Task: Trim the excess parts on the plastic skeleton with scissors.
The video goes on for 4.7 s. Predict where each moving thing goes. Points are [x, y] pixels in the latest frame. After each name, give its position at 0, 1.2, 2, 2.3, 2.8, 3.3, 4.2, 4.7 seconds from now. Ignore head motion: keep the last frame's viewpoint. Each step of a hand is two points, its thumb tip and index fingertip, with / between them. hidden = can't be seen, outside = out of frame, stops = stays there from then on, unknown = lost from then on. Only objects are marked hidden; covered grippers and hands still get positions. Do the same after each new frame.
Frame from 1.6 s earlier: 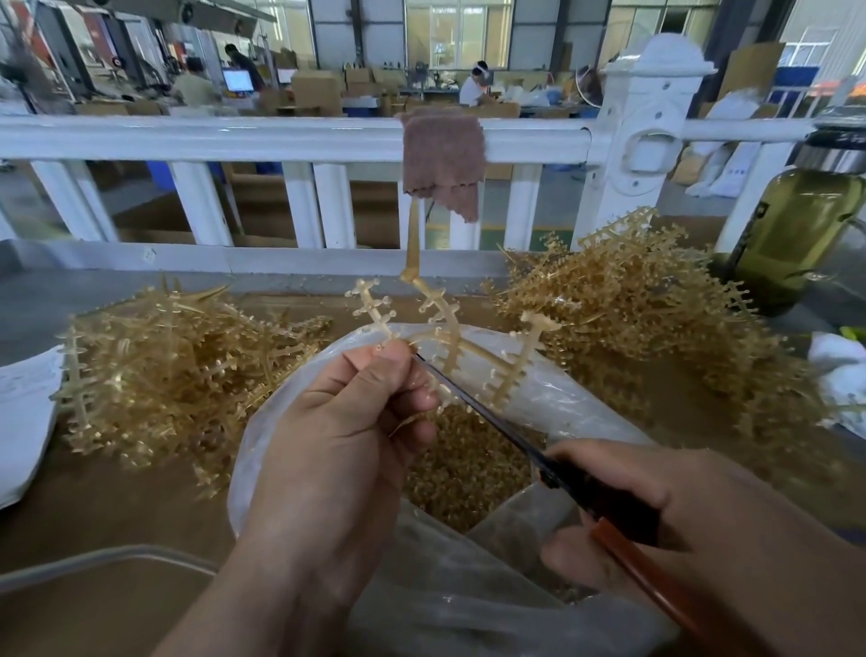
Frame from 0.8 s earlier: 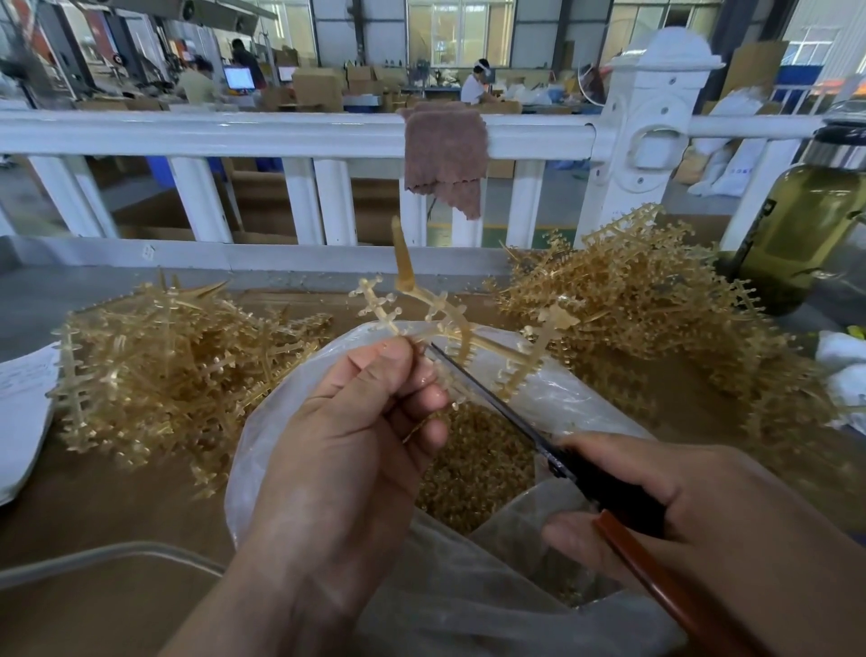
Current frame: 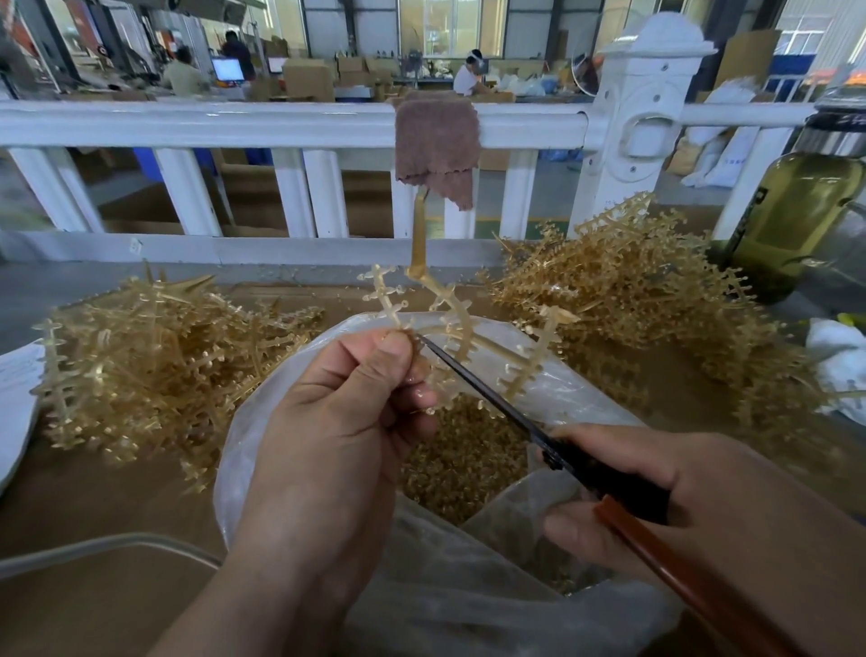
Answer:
scissors with red-brown handles: [575, 461] [568, 468] [569, 466] [572, 462] [582, 460] [598, 457] [599, 449] [603, 457]
translucent amber branched plastic skeleton: [463, 336] [453, 335] [451, 333] [466, 349] [467, 356] [467, 361] [477, 348] [480, 352]
left hand: [405, 342]/[417, 357] [398, 343]/[411, 361] [401, 341]/[409, 356] [411, 352]/[425, 368] [426, 370]/[448, 371] [424, 362]/[427, 370] [425, 350]/[438, 379] [424, 351]/[441, 369]
right hand: [558, 533]/[512, 447] [548, 534]/[516, 474] [543, 516]/[522, 459] [585, 544]/[514, 468] [558, 513]/[529, 467] [583, 514]/[548, 458] [574, 499]/[579, 457] [580, 510]/[578, 462]

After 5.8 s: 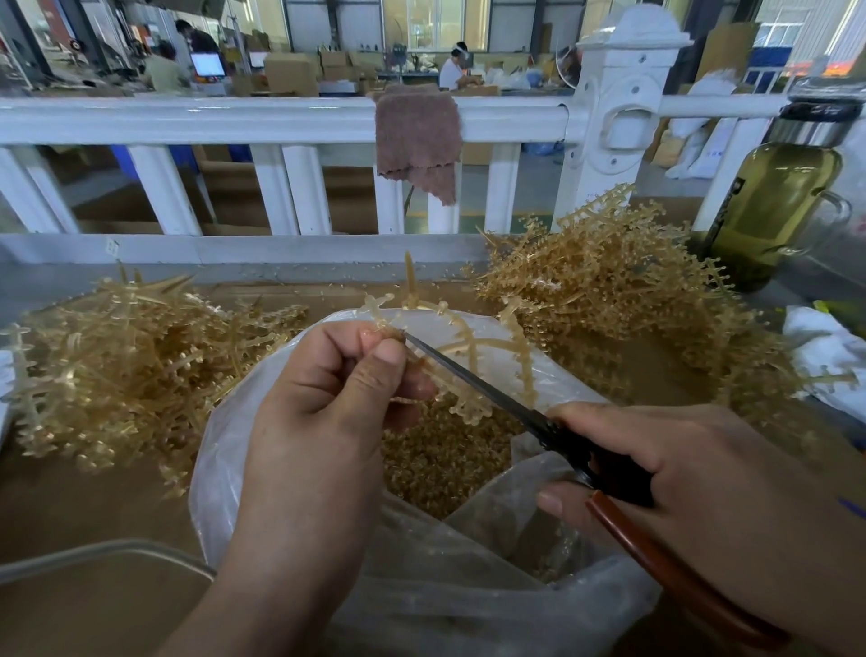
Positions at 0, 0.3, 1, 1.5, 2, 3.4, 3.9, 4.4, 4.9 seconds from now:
translucent amber branched plastic skeleton: [461, 344] [466, 343] [462, 350] [461, 361] [464, 360] [486, 353] [476, 360] [458, 399] [452, 404]
left hand: [395, 340]/[404, 359] [402, 347]/[406, 360] [391, 350]/[408, 370] [381, 339]/[410, 370] [391, 349]/[421, 375] [407, 357]/[430, 373] [414, 349]/[421, 368] [395, 348]/[409, 356] [388, 345]/[406, 360]
right hand: [543, 492]/[546, 458] [541, 492]/[544, 452] [544, 493]/[550, 470] [548, 502]/[553, 478] [542, 504]/[562, 482] [558, 496]/[556, 464] [548, 497]/[538, 462] stops

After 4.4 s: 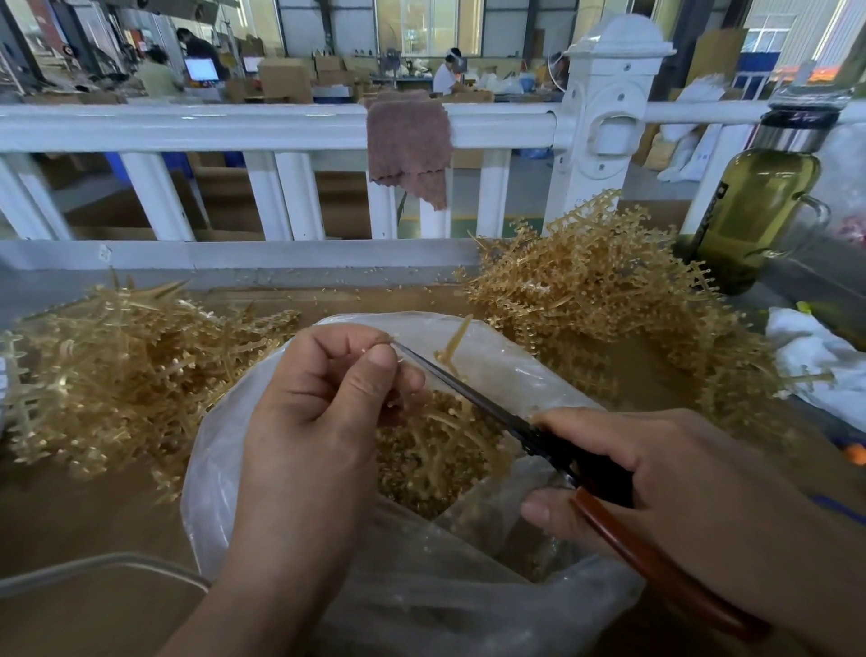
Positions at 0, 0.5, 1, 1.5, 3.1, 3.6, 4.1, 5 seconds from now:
scissors with red-brown handles: [556, 451] [545, 451] [546, 452] [546, 457] hidden [616, 397] [590, 396] [571, 419]
translucent amber branched plastic skeleton: [447, 404] [441, 408] [446, 410] [448, 414] [569, 466] [474, 375] [348, 345] [283, 344]
left hand: [384, 354]/[398, 362] [378, 351]/[396, 365] [387, 356]/[404, 370] [388, 354]/[403, 372] [605, 515]/[608, 507] [531, 435]/[505, 441] [422, 355]/[420, 366] [361, 335]/[347, 322]
right hand: [527, 503]/[530, 460] [517, 503]/[524, 458] [511, 499]/[516, 457] [511, 496]/[533, 477] unknown

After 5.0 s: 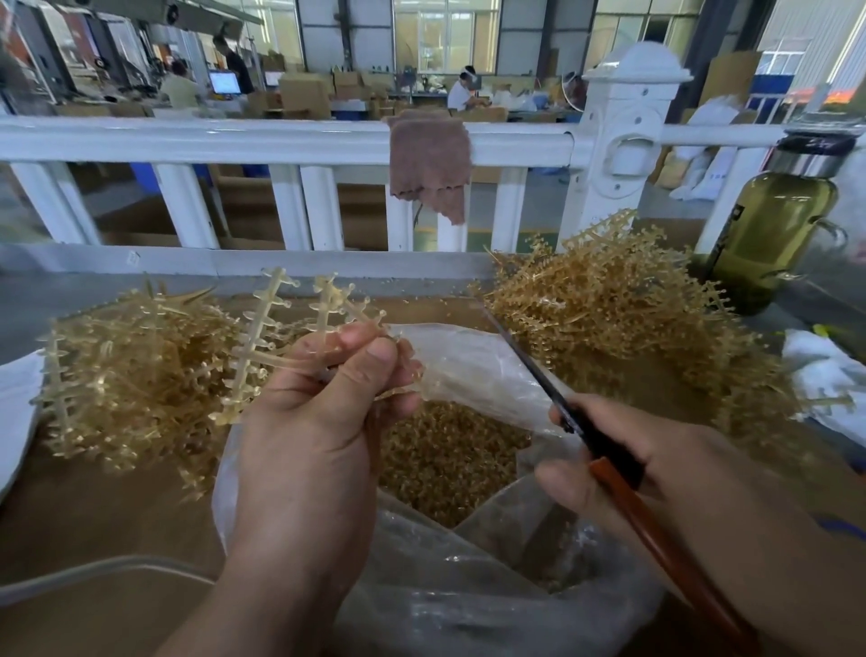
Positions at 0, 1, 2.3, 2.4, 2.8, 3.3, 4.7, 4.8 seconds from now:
scissors with red-brown handles: [590, 436] [554, 477] [566, 468] [567, 468] [565, 468] [569, 467] [559, 473] [558, 473]
translucent amber branched plastic skeleton: [315, 355] [336, 362] [357, 369] [350, 369] stops
left hand: [388, 348]/[375, 335] [408, 363]/[386, 349] [456, 401]/[444, 365] [450, 392]/[438, 360] [442, 374]/[457, 379] [462, 377]/[454, 370] [447, 384]/[434, 367] [441, 384]/[435, 369]
right hand: [554, 478]/[533, 424] [505, 544]/[499, 432] [510, 517]/[524, 446] [511, 524]/[522, 451] [507, 520]/[523, 443] [515, 513]/[529, 471] [511, 503]/[525, 474] [511, 504]/[523, 472]

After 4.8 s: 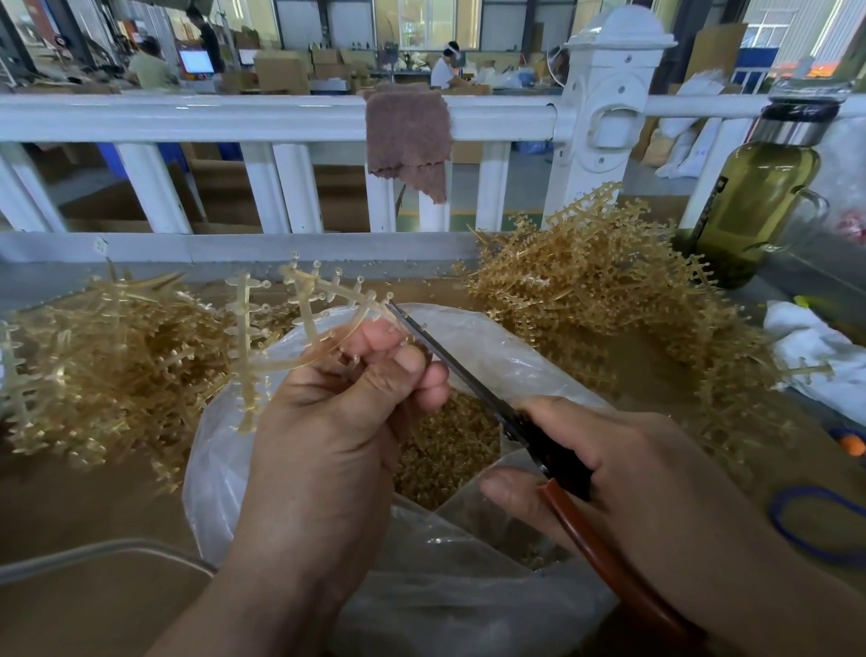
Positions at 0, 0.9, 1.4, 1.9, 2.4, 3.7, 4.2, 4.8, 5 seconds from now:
left hand: [418, 358]/[411, 342] [447, 369]/[411, 353] [384, 336]/[397, 342] [384, 336]/[398, 342] [387, 338]/[402, 347] [387, 341]/[400, 357] [388, 345]/[387, 345] [368, 335]/[368, 339] [366, 331]/[376, 338]
right hand: [489, 476]/[505, 445] [494, 472]/[533, 463] [483, 479]/[521, 461] [495, 471]/[533, 467] [499, 480]/[541, 471] [495, 483]/[531, 469] [491, 488]/[526, 468] [496, 488]/[526, 475] [497, 491]/[506, 459]

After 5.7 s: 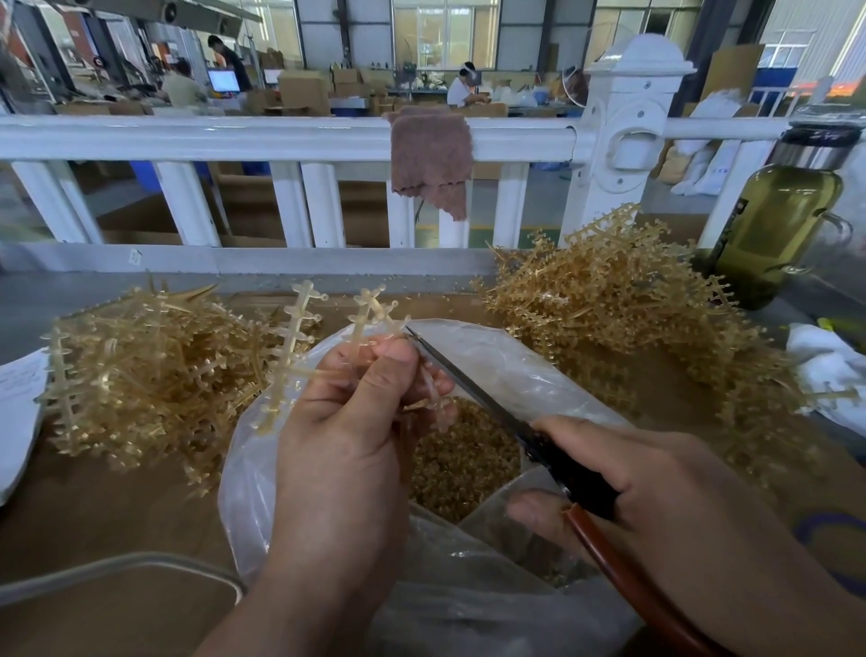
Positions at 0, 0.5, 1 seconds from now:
left hand: [405, 345]/[415, 341] [408, 346]/[423, 337] [414, 348]/[431, 348]
right hand: [519, 508]/[519, 455] [520, 501]/[530, 463] [517, 498]/[540, 473]

